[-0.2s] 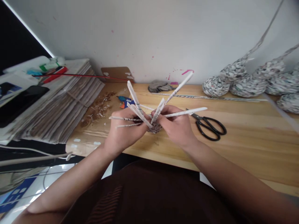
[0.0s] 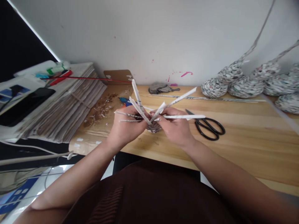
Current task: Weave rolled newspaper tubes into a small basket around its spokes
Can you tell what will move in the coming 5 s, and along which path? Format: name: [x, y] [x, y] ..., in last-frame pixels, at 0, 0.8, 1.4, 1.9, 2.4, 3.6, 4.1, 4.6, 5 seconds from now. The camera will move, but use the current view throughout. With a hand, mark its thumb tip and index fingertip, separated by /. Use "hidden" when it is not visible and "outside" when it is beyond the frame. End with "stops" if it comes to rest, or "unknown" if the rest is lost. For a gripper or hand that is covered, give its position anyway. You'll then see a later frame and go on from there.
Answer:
woven newspaper basket with spokes: [153, 124] [152, 125] [150, 128] [153, 128] [152, 130] [154, 131] [155, 131] stops
left hand: [151, 116]/[150, 119] [147, 117]/[145, 116] [143, 117]/[147, 115] [147, 119]/[149, 117] [148, 120]/[153, 118] [148, 121]/[150, 126] [155, 124]/[153, 127] [155, 128]/[159, 127] [154, 126]/[158, 124]
right hand: [153, 115]/[151, 116] [153, 112]/[151, 112] [151, 119]/[151, 117] [152, 116]/[156, 117] [153, 120]/[153, 117] [154, 117]/[156, 115] [153, 117]/[157, 114] [154, 115]/[157, 117] [155, 118]/[155, 111]

